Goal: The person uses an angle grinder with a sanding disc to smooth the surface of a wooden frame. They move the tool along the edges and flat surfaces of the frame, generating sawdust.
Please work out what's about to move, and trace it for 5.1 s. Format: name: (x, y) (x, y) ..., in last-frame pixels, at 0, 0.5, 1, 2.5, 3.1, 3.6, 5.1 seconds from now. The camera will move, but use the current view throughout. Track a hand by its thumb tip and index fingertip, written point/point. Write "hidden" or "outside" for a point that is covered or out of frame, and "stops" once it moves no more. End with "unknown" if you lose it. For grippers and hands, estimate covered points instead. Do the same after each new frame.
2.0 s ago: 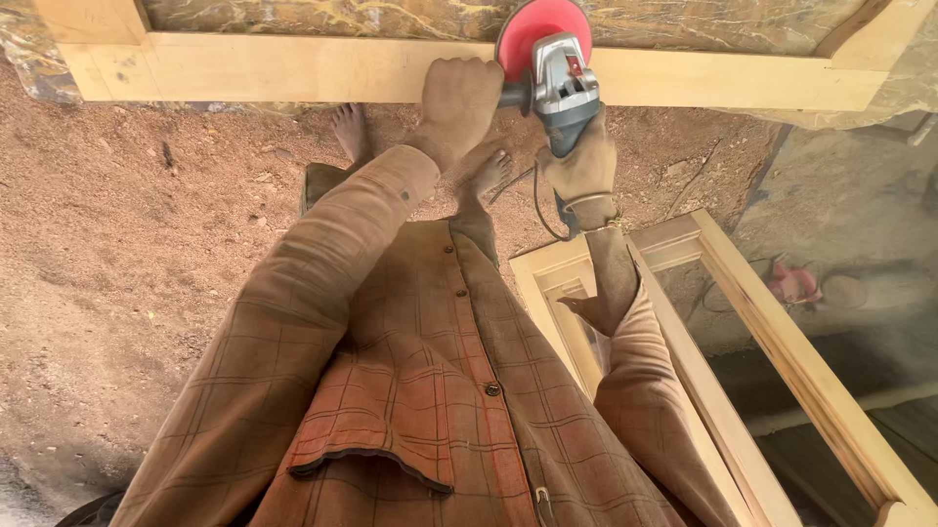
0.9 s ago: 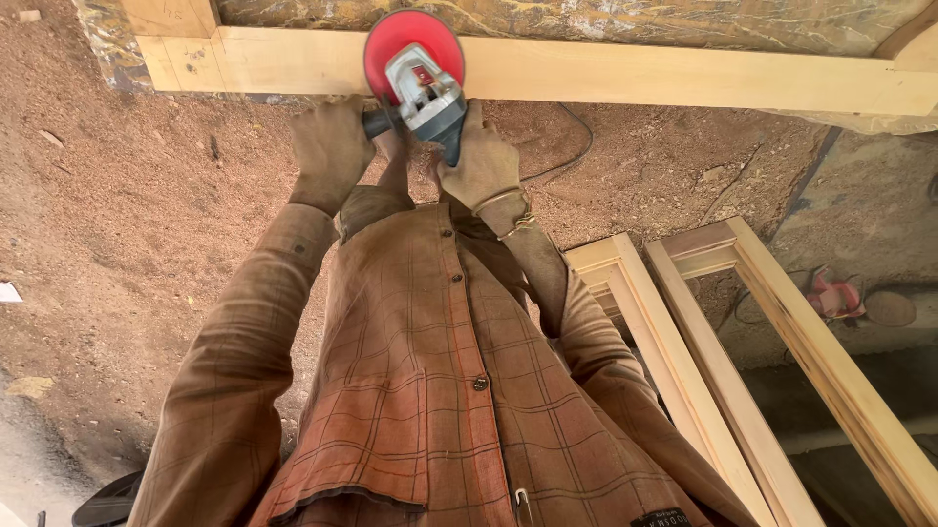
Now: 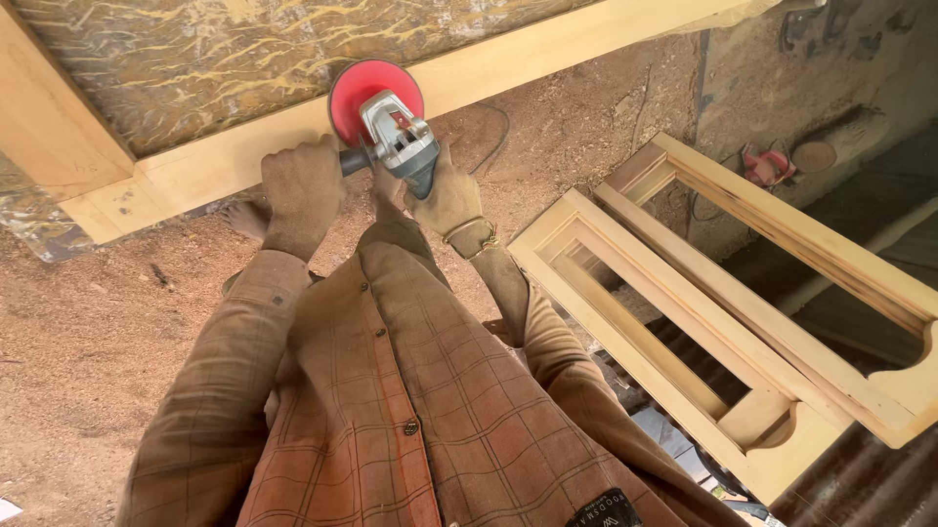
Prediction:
angle grinder with red sanding disc: (396, 135) (185, 197) (225, 182) (177, 189) (249, 189) (261, 178) (523, 110)
left hand: (341, 174)/(328, 167) (143, 248)/(139, 244) (155, 212)/(153, 212) (130, 245)/(123, 238) (182, 216)/(182, 221) (205, 210)/(204, 210) (463, 100)/(463, 107)
right hand: (415, 195)/(448, 145) (241, 241)/(239, 190) (239, 234)/(241, 179) (227, 239)/(232, 175) (262, 242)/(282, 186) (276, 240)/(294, 192) (500, 162)/(534, 120)

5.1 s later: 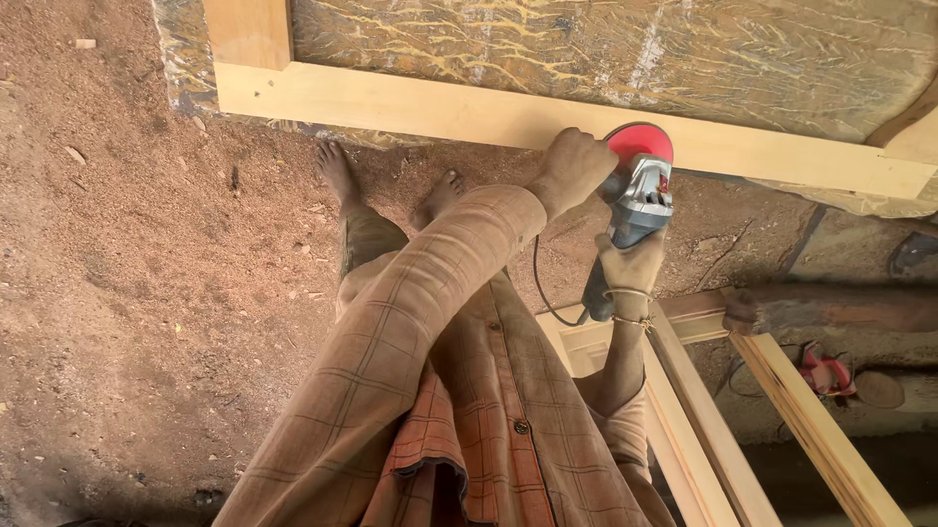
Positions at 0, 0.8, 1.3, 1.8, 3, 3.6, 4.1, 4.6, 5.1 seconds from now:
angle grinder with red sanding disc: (642, 198) (323, 106) outside outside (339, 129) outside outside outside outside
left hand: (592, 167)/(588, 173) (266, 142)/(265, 132) (274, 42)/(276, 38) outside (281, 169)/(277, 160) outside outside outside outside
right hand: (602, 233)/(647, 209) (334, 163)/(367, 117) (360, 77)/(396, 16) outside (359, 183)/(381, 139) (352, 5)/outside outside (315, 1)/outside (365, 24)/outside

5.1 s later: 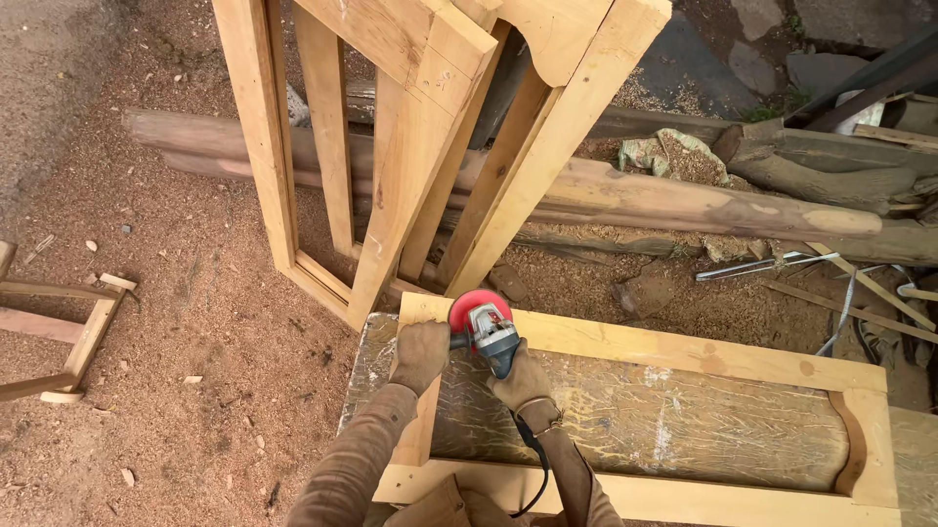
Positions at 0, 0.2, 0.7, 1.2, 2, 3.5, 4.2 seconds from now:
angle grinder with red sanding disc: (492, 332) (477, 329) (488, 330) (482, 308) (469, 310) (480, 313) (568, 318)
left hand: (438, 341)/(437, 340) (428, 341)/(426, 337) (438, 356)/(436, 357) (435, 342)/(436, 338) (433, 356)/(430, 351) (436, 349)/(435, 350) (520, 329)/(520, 332)
right hand: (491, 377)/(520, 343) (484, 374)/(509, 342) (499, 371)/(519, 339) (496, 355)/(513, 323) (502, 355)/(511, 308) (503, 354)/(513, 315) (567, 364)/(590, 330)

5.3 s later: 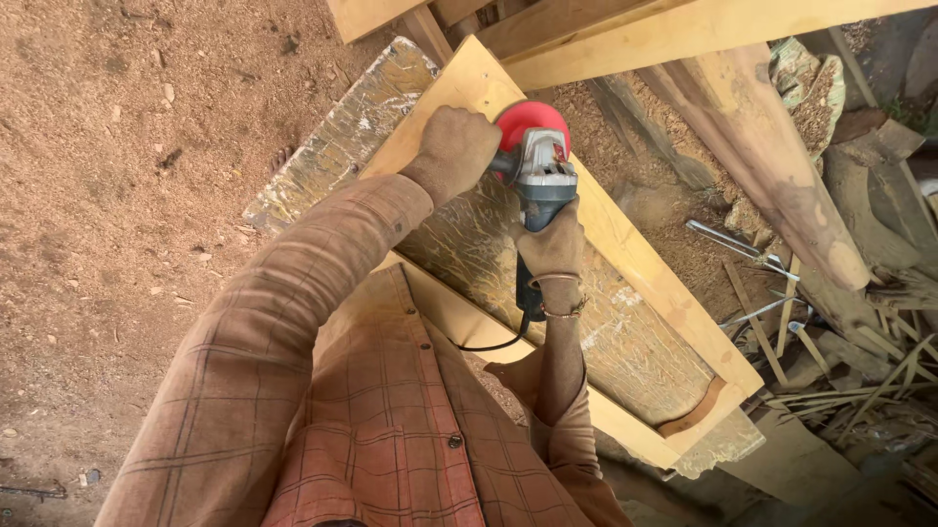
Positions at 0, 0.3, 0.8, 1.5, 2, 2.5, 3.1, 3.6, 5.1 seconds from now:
angle grinder with red sanding disc: (544, 171) (514, 129) (458, 98) (366, 145) (368, 197) (404, 224) (479, 247) (513, 273) (458, 346)
left hand: (474, 145)/(473, 146) (440, 112)/(441, 111) (378, 113)/(377, 105) (296, 188)/(292, 181) (298, 199)/(299, 204) (342, 210)/(343, 207) (431, 215)/(432, 214) (469, 242)/(468, 242) (413, 315)/(407, 317)
right hand: (511, 215)/(555, 195) (491, 186)/(530, 160) (455, 164)/(492, 125) (415, 225)/(452, 180) (371, 248)/(401, 213) (389, 272)/(433, 238) (451, 274)/(487, 262) (474, 303)/(514, 280) (428, 376)/(466, 365)

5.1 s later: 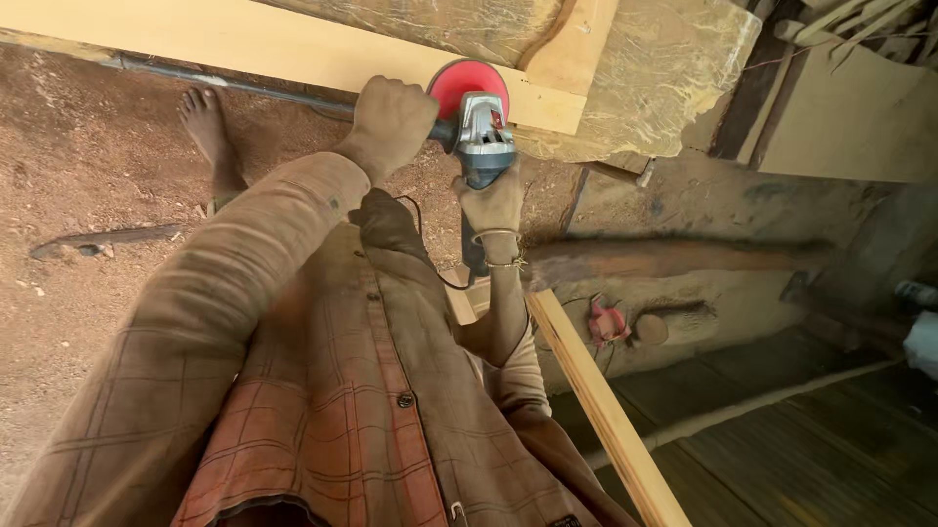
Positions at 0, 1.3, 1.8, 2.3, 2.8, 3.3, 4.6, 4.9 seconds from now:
angle grinder with red sanding disc: (482, 136) (299, 104) (455, 160) (430, 156) (462, 180) (443, 162) (475, 143) (463, 170)
left hand: (421, 118)/(416, 124) (217, 121)/(217, 115) (382, 138)/(382, 136) (361, 130)/(363, 124) (394, 152)/(394, 151) (375, 139)/(376, 134) (409, 120)/(407, 120) (398, 148)/(398, 144)
right hand: (461, 180)/(499, 157) (305, 148)/(341, 110) (428, 199)/(474, 191) (409, 195)/(460, 191) (436, 218)/(492, 210) (422, 198)/(466, 190) (453, 183)/(494, 171) (441, 202)/(484, 194)

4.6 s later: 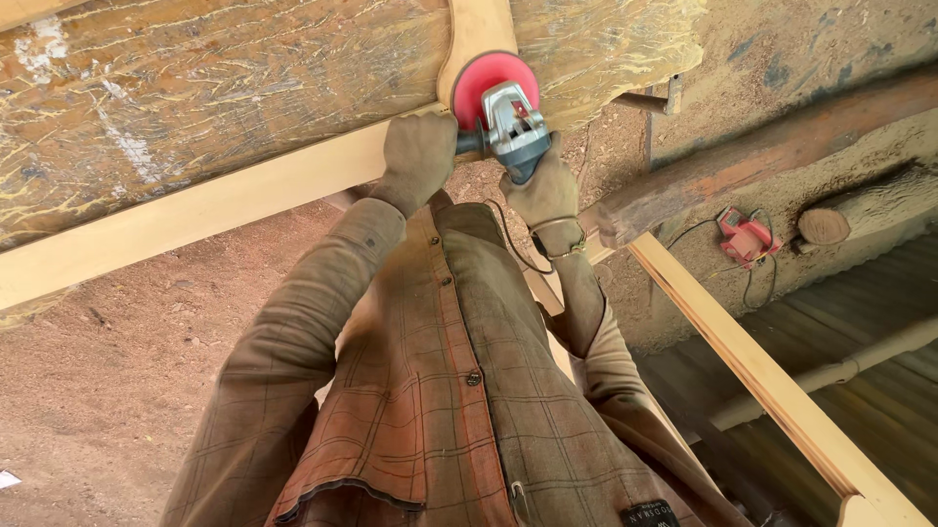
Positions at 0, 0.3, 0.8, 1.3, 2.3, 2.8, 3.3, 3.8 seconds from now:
angle grinder with red sanding disc: (513, 126) (514, 158) (517, 124) (521, 28) (526, 116) (468, 157) (540, 95) (400, 185)
left hand: (441, 143)/(440, 143) (445, 172)/(444, 168) (447, 144)/(445, 140) (441, 39)/(439, 32) (458, 127)/(456, 128) (401, 182)/(400, 177) (464, 118)/(465, 114) (356, 223)/(355, 205)
right hand: (510, 177)/(546, 141) (508, 201)/(547, 169) (514, 169)/(552, 131) (524, 67)/(566, 12) (516, 172)/(556, 141) (479, 201)/(510, 156) (533, 151)/(576, 109) (424, 226)/(448, 173)

